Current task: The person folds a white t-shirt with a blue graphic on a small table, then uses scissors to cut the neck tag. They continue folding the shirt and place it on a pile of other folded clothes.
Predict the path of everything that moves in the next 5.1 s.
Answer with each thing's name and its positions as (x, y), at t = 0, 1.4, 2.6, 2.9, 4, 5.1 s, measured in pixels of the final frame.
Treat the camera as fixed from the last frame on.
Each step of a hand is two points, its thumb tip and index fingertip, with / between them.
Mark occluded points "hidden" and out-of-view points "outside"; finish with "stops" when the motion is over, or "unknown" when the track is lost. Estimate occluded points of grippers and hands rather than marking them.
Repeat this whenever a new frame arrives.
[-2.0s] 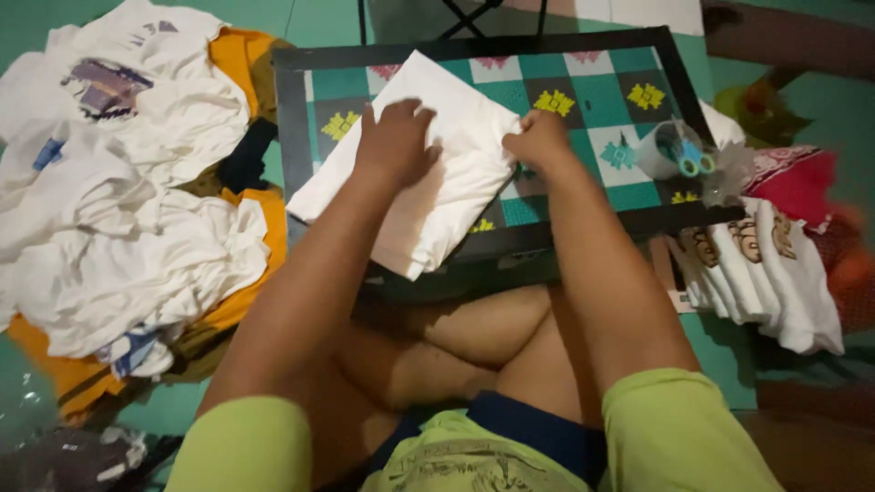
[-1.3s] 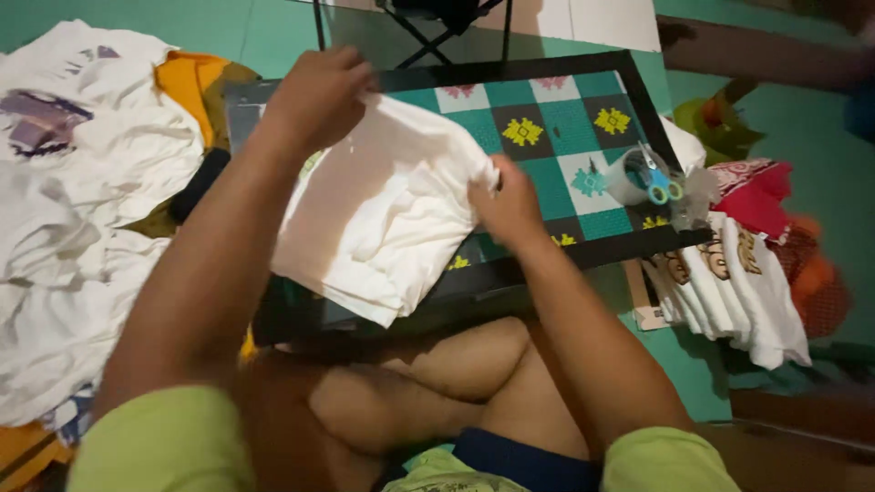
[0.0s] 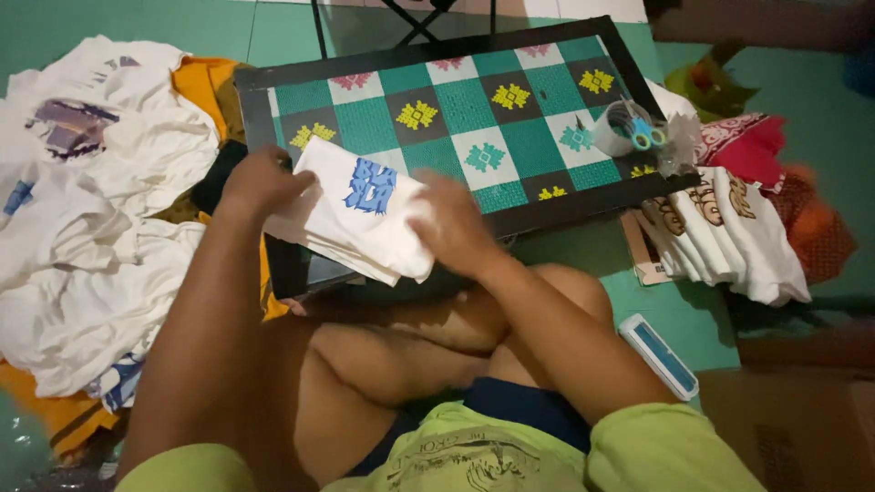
white t-shirt with small blue logo: (360, 208) (397, 188) (405, 193) (409, 188) (435, 215) (776, 190)
left hand: (313, 180)/(294, 175) (333, 150)/(310, 141) (394, 190)/(385, 152) (373, 173)/(360, 145) (375, 228)/(360, 219) (371, 222)/(358, 193)
right hand: (410, 228)/(414, 204) (453, 168)/(462, 160) (450, 118)/(445, 122) (490, 130)/(505, 119) (472, 250)/(488, 258) (784, 232)/(786, 238)

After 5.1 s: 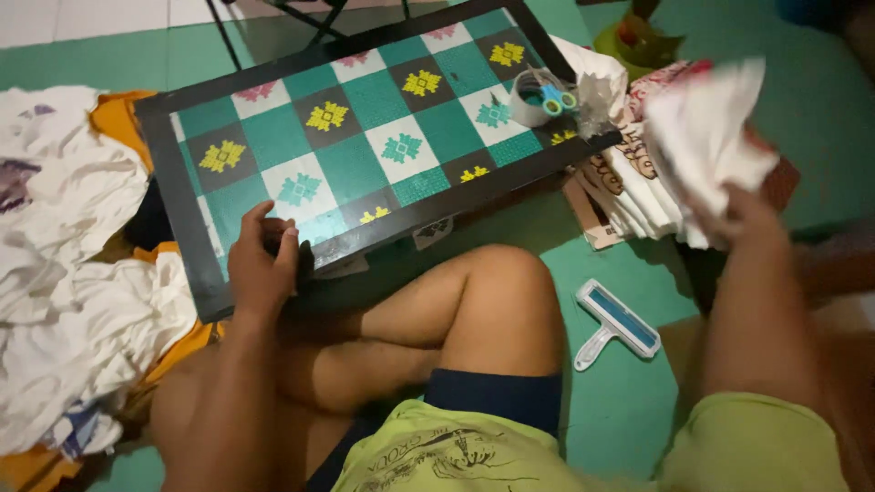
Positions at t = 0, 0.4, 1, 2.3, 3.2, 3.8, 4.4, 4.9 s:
white t-shirt with small blue logo: (707, 137) (680, 185) stops
white t-shirt with large blue graffiti lettering: (27, 280) (27, 280) (27, 280) outside (298, 278) (336, 243) (347, 280) (322, 197)
left hand: (291, 231)/(273, 204) (295, 229)/(283, 206) (162, 293)/(148, 277) outside (190, 193)/(232, 184) (173, 260)/(169, 253) (240, 307)/(262, 313) (110, 149)/(113, 146)
right hand: (722, 177)/(727, 184) (712, 150)/(715, 129) (277, 245)/(274, 215) (275, 243)/(273, 214) (305, 226)/(304, 230) (438, 123)/(444, 129) (438, 227)/(422, 224) (422, 80)/(422, 76)

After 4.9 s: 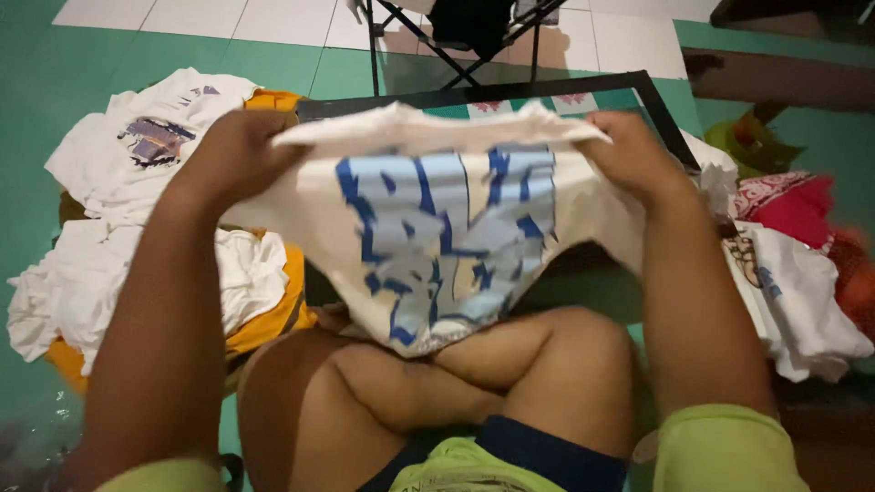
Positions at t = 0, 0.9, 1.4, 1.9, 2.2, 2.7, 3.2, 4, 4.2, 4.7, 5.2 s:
white t-shirt with large blue graffiti lettering: (440, 225) (436, 222) (438, 217) (438, 215) (437, 214) (438, 213) (439, 208) (441, 207) (442, 210) stops
left hand: (301, 148)/(301, 146) (409, 136)/(404, 106) (413, 128)/(405, 139) (403, 128)/(400, 112) (410, 130)/(417, 121) (429, 129)/(436, 123) (425, 130)/(434, 129) (373, 100)/(378, 116) (372, 106)/(373, 125) (429, 129)/(431, 132) (416, 121)/(416, 129)
right hand: (570, 146)/(567, 142) (453, 151)/(451, 123) (448, 147)/(459, 144) (456, 127)/(461, 129) (453, 135)/(457, 132) (458, 126)/(458, 133) (474, 125)/(466, 118) (463, 150)/(468, 140) (474, 135)/(480, 125) (452, 166)/(454, 162) (445, 166)/(447, 164)

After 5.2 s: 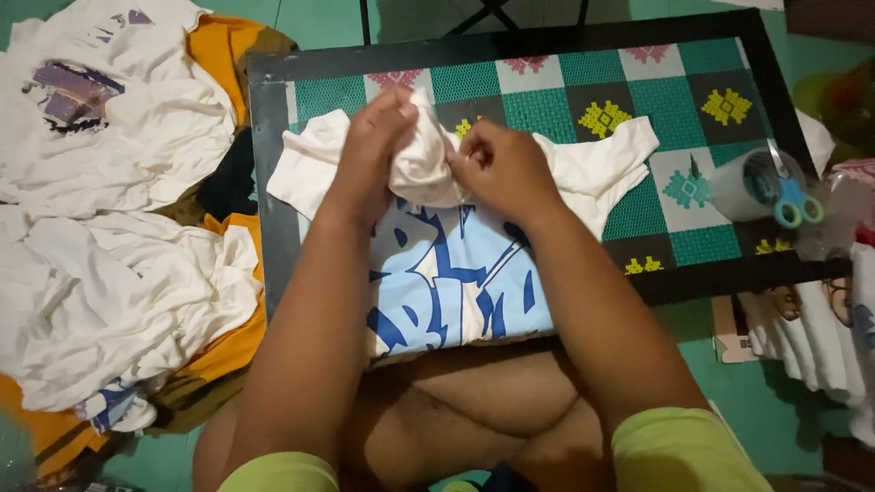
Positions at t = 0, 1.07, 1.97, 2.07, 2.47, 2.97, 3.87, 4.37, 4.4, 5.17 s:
white t-shirt with large blue graffiti lettering: (454, 243) (459, 233) (464, 237) (463, 236) (462, 238) (452, 237) (454, 235) (472, 238) (474, 237) (468, 244)
left hand: (420, 113)/(420, 123) (376, 91)/(392, 99) (467, 110)/(468, 114) (455, 103)/(456, 106) (472, 124)/(462, 126) (296, 69)/(228, 33) (322, 74)/(248, 35) (472, 118)/(470, 121) (468, 120)/(467, 124) (441, 102)/(444, 116)
right hand: (461, 163)/(463, 160) (556, 100)/(545, 114) (517, 108)/(506, 110) (519, 106)/(509, 107) (522, 98)/(515, 99) (525, 95)/(520, 94) (524, 100)/(522, 106) (502, 116)/(498, 112) (505, 119)/(501, 111) (795, 200)/(807, 185)

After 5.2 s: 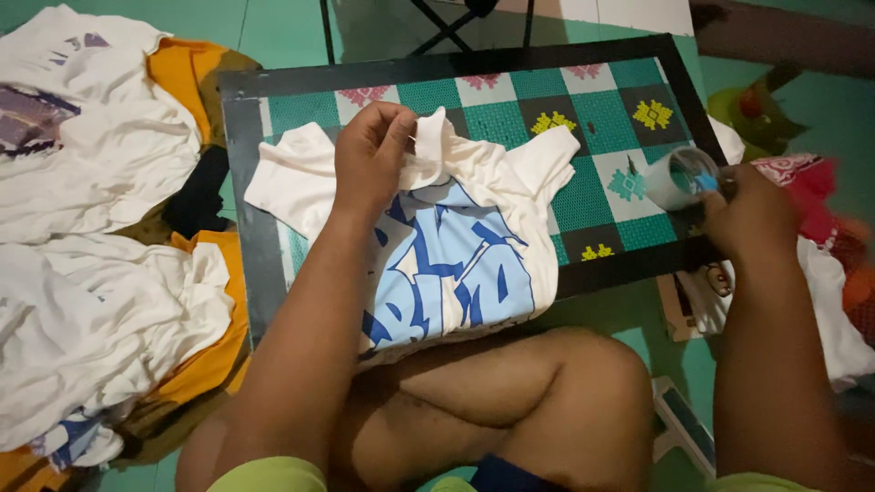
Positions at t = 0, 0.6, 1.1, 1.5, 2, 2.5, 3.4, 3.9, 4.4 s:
white t-shirt with large blue graffiti lettering: (440, 243) (433, 245) (422, 241) (431, 241) (426, 243) (419, 249) (436, 241) (432, 235) (435, 225)
blue-handled scissors: (707, 182) (490, 202) (445, 173) (454, 169) (454, 172) (462, 169) (583, 148) stops
left hand: (408, 114)/(412, 127) (408, 115)/(412, 124) (424, 121)/(428, 131) (438, 137)/(439, 144) (443, 143)/(445, 151) (301, 111)/(217, 65) (406, 155)/(391, 151) (378, 118)/(383, 117) (341, 104)/(344, 113)
right hand: (713, 192)/(721, 179) (481, 222)/(487, 167) (453, 192)/(431, 181) (459, 189)/(436, 177) (457, 196)/(442, 180) (467, 193)/(448, 171) (526, 167)/(524, 154) (495, 150)/(483, 148) (534, 143)/(523, 130)

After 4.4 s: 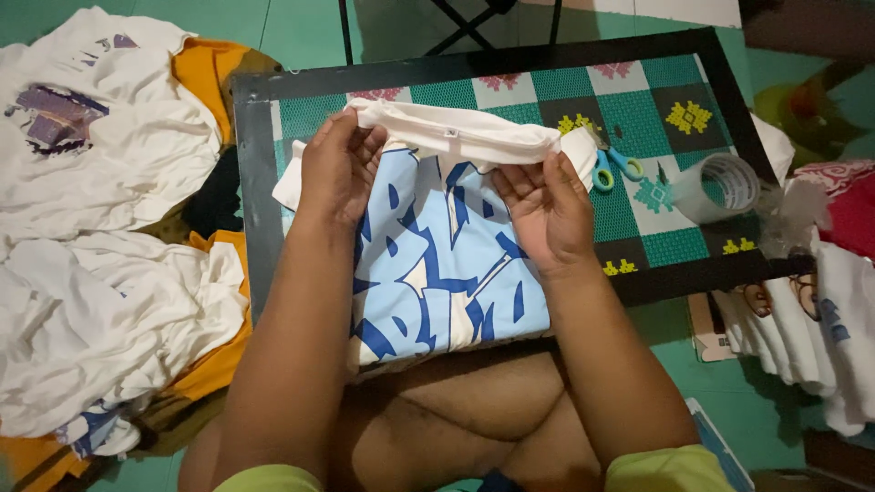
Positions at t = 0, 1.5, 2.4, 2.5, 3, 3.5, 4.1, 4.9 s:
white t-shirt with large blue graffiti lettering: (444, 239) (448, 248) (448, 249) (448, 249) (449, 248) (435, 250) (440, 264) (454, 255)
left hand: (351, 109)/(354, 119) (393, 121)/(401, 137) (369, 108)/(383, 122) (372, 110)/(385, 124) (378, 113)/(392, 126) (348, 110)/(338, 93) (416, 257)/(410, 252) (368, 231)/(366, 226)
right hand: (553, 154)/(543, 139) (559, 171)/(547, 167) (526, 176)/(527, 129) (523, 175)/(526, 129) (520, 194)/(518, 157) (485, 192)/(480, 160) (449, 236)/(440, 227) (444, 271)/(445, 264)

